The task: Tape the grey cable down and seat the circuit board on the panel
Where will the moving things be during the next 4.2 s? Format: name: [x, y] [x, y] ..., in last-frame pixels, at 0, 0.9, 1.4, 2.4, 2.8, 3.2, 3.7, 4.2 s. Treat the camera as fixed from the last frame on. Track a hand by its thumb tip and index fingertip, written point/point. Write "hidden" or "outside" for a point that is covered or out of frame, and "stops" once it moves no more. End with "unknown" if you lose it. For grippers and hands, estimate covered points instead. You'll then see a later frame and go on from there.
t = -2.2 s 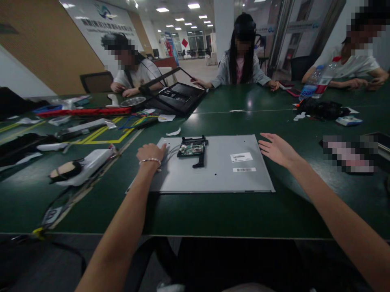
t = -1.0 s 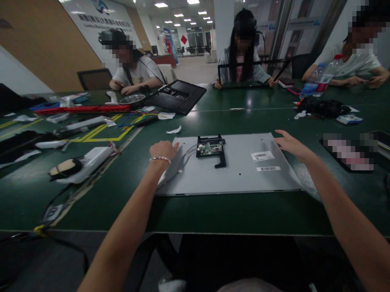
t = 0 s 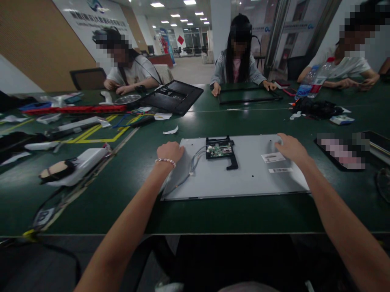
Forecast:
green circuit board in black bracket: [219, 150] [219, 150] [220, 151] [224, 152] [226, 153] [227, 154] [231, 155] [235, 160]
left hand: [183, 147]/[175, 151] [208, 154]/[209, 140] [210, 160]/[214, 146] [210, 163]/[217, 147] [212, 164]/[218, 149] [212, 166]/[218, 150] [214, 170]/[221, 151] [218, 173]/[225, 155]
right hand: [277, 143]/[276, 137] [272, 146]/[272, 138] [272, 146]/[271, 141] [258, 148]/[255, 139] [246, 154]/[243, 143] [243, 159]/[239, 143] [244, 159]/[241, 139] [243, 166]/[238, 143]

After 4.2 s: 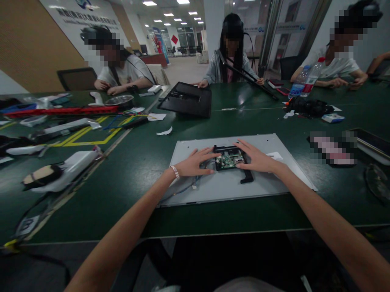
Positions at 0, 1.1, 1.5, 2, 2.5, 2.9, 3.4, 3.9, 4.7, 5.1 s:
green circuit board in black bracket: [230, 160] [225, 160] [231, 165] [240, 179] [237, 175] stops
white tape strip: [165, 132] [165, 130] [173, 133] [210, 147] [220, 140] [227, 148] [222, 140] [210, 152] stops
white tape strip: hidden hidden hidden hidden hidden hidden [236, 140] [252, 151] [242, 149] [243, 149]
left hand: [213, 173]/[219, 155] [170, 138]/[170, 134] [174, 139]/[177, 137] [205, 156]/[210, 154] [216, 147]/[219, 134] [225, 152]/[229, 143] [216, 147]/[219, 146] [211, 156]/[208, 150] [207, 159]/[205, 150] [207, 158]/[206, 147]
right hand: [238, 166]/[233, 143] [236, 168]/[232, 146] [241, 171]/[238, 147] [246, 178]/[242, 151] [238, 150]/[235, 134] [232, 150]/[229, 147] [240, 143]/[236, 143] [251, 153]/[245, 152] [249, 157]/[242, 147] [244, 153]/[239, 148]

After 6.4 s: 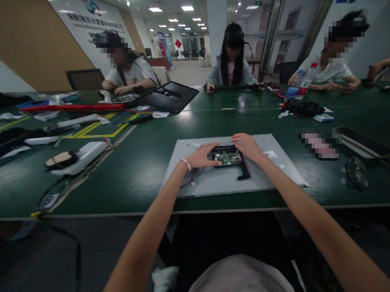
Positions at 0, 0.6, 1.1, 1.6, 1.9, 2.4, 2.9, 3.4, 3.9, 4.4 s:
grey cable: [193, 175] [193, 175] [193, 175] [193, 175] [193, 175] [193, 175] [193, 175] [193, 175] [205, 161] [206, 163]
white tape strip: hidden hidden hidden hidden hidden [202, 140] [202, 142] [205, 149] [207, 159] [207, 164]
left hand: [221, 164]/[220, 144] [220, 163]/[219, 143] [219, 163]/[217, 138] [209, 145]/[210, 133] [202, 144]/[206, 133] [201, 149]/[207, 146] [201, 145]/[204, 146] [203, 157]/[209, 154] [204, 169]/[209, 165] [202, 174]/[210, 168]
right hand: [234, 143]/[229, 144] [233, 146]/[228, 147] [233, 144]/[228, 144] [238, 143]/[232, 143] [237, 141]/[231, 142] [237, 142]/[230, 143] [237, 143]/[231, 143] [232, 146]/[225, 145] [214, 168]/[208, 166] [213, 169]/[210, 171]

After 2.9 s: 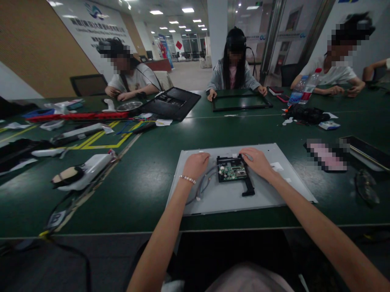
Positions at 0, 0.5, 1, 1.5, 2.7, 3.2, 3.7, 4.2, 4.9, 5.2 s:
grey flat display panel: [233, 177] [233, 177] [233, 177] [233, 177] [233, 177] [233, 177] [233, 177] [233, 177] [214, 175] [202, 171]
grey cable: [199, 189] [199, 189] [212, 175] [214, 178] [212, 182] [212, 182] [150, 187] stops
white tape strip: [210, 158] [216, 171] [218, 182] [217, 187] [214, 190] [214, 189] [214, 189] [161, 182] stops
left hand: [208, 158]/[211, 158] [211, 172]/[216, 169] [211, 185]/[216, 180] [210, 190]/[217, 183] [209, 188]/[210, 182] [210, 186]/[208, 181] [210, 186]/[208, 178] [212, 186]/[210, 175] [216, 191]/[220, 182] [217, 191]/[222, 184]
right hand: [244, 155]/[238, 155] [239, 160]/[232, 159] [223, 185]/[216, 183] [220, 185]/[217, 187] [219, 188]/[218, 190] [221, 207]/[214, 195] [242, 202]/[235, 187] [285, 183]/[282, 170] [258, 181]/[255, 169] [243, 175]/[238, 164]

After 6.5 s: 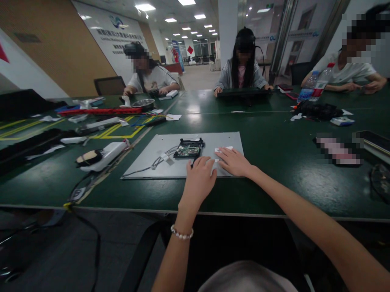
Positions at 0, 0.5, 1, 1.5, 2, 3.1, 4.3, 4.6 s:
grey flat display panel: [194, 155] [194, 155] [194, 155] [194, 155] [194, 155] [201, 157] [210, 160] [215, 160]
green circuit board in black bracket: [188, 151] [189, 147] [185, 143] [184, 143] [187, 142] [221, 146] stops
white tape strip: [165, 157] [165, 157] [165, 157] [163, 146] [188, 128] hidden [192, 131] [192, 131]
white tape strip: [196, 139] [196, 139] [196, 139] [196, 139] [191, 126] hidden hidden hidden
left hand: [214, 169]/[217, 162] [199, 154]/[193, 145] [189, 143]/[185, 139] [159, 145]/[159, 147] [183, 132]/[186, 130] [161, 142]/[158, 137] [178, 138]/[167, 140] unknown

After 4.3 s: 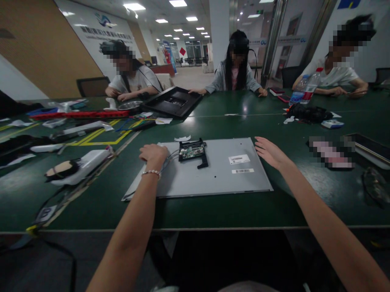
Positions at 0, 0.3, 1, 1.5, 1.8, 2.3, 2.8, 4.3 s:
grey flat display panel: [204, 167] [209, 168] [223, 170] [230, 170] stops
green circuit board in black bracket: [192, 152] [192, 152] [192, 152] [192, 152] [192, 152] [222, 153] [228, 158] [235, 162]
right hand: [258, 140]/[254, 136] [263, 139]/[260, 134] [260, 151]/[262, 141] [257, 152]/[259, 145] [258, 152]/[260, 145] [258, 152]/[260, 145] [259, 153]/[260, 146] [253, 157]/[249, 149]

